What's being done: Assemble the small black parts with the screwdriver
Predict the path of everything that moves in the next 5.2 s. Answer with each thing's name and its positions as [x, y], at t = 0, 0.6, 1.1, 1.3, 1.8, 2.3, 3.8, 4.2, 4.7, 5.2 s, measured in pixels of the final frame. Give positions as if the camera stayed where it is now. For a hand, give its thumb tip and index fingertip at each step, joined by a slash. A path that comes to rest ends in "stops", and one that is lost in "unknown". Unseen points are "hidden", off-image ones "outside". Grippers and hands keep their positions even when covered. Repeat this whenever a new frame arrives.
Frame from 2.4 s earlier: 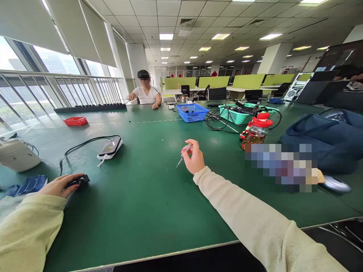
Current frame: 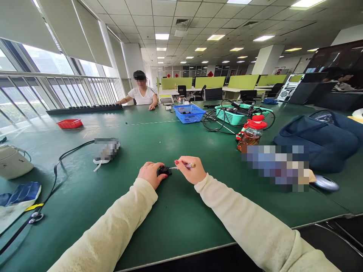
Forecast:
slim silver screwdriver: [183, 166] [181, 170] [181, 172] [181, 171] [181, 171] [180, 171] [183, 158] stops
right hand: [175, 161]/[180, 171] [170, 169]/[176, 176] [170, 172]/[176, 177] [170, 171]/[175, 176] [170, 171]/[176, 176] [172, 171]/[176, 176] [181, 153]/[181, 160] [180, 151]/[181, 158] [179, 151]/[182, 158] [180, 151]/[187, 139]

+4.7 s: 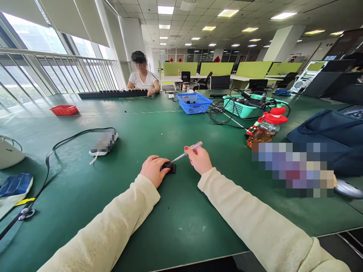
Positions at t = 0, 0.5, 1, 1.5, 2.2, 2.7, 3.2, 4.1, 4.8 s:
slim silver screwdriver: [188, 153] [188, 152] [188, 151] [188, 150] [188, 152] [189, 152] [189, 150] [189, 157] [180, 159]
right hand: [184, 145]/[186, 153] [185, 147]/[194, 133] [188, 145]/[193, 134] [192, 142]/[194, 135] [191, 145]/[194, 139] [193, 145]/[194, 136] [190, 144]/[195, 134] [194, 145]/[197, 144] [182, 158]/[176, 148]

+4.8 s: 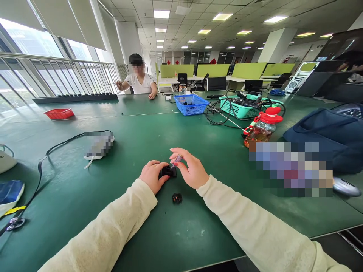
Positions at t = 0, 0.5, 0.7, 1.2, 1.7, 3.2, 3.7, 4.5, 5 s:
slim silver screwdriver: [176, 162] [180, 157] [179, 157] [177, 158] [195, 152] [190, 154] [190, 155] stops
black plastic housing frame: [168, 172] [169, 172] [168, 171] [168, 171] [163, 160] [122, 183] [68, 178] stops
small black switch module: [177, 199] [177, 199] [177, 199] [177, 199] [177, 199] [119, 189] [94, 183] [54, 174] [55, 176]
left hand: [166, 175]/[168, 165] [166, 174]/[168, 165] [166, 174]/[169, 164] [167, 175]/[169, 165] [162, 165]/[162, 155] [125, 188]/[128, 186] [67, 176]/[71, 176] [59, 171]/[55, 164] [64, 170]/[61, 169]
right hand: [178, 160]/[172, 150] [182, 154]/[179, 143] [180, 155]/[177, 143] [175, 159]/[173, 148] [194, 148]/[200, 138] [190, 148]/[194, 138] [189, 148]/[192, 139] [187, 150]/[190, 140] [186, 151]/[189, 141]

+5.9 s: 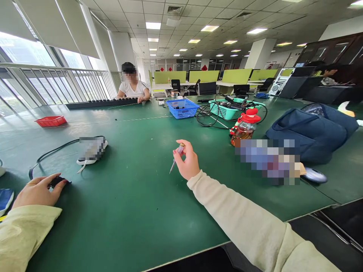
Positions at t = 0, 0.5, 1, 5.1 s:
right hand: [175, 152]/[176, 143] [175, 152]/[176, 144] [175, 152]/[176, 144] [172, 156]/[171, 149]

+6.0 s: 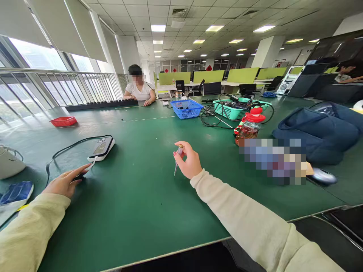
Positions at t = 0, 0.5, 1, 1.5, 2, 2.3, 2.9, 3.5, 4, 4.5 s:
left hand: [77, 176]/[87, 164] [84, 171]/[76, 162] [82, 173]/[78, 166] [84, 172]/[81, 166] [88, 174]/[82, 168] [90, 174]/[81, 168] [85, 174]/[77, 164] [85, 177]/[79, 169] [84, 175]/[81, 165] [79, 174]/[76, 166]

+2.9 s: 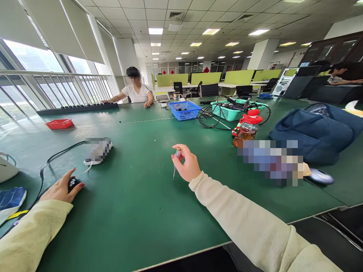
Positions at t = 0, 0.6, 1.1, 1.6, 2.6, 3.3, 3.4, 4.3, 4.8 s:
slim silver screwdriver: [176, 162] [176, 162] [176, 163] [176, 163] [181, 155] [177, 157] [177, 158] [181, 158] [175, 158]
black plastic housing frame: [74, 184] [72, 185] [73, 184] [74, 186] [165, 176] stops
left hand: [81, 178]/[73, 168] [81, 181]/[75, 173] [80, 179]/[77, 169] [74, 179]/[72, 170] [170, 177]/[167, 166] [169, 179]/[166, 170] stops
right hand: [173, 156]/[172, 149] [173, 156]/[172, 149] [173, 156]/[172, 149] [173, 156]/[173, 150] [179, 149]/[181, 141] [178, 151]/[180, 143] [176, 152]/[178, 143] [182, 149]/[188, 145] [174, 155]/[177, 148]

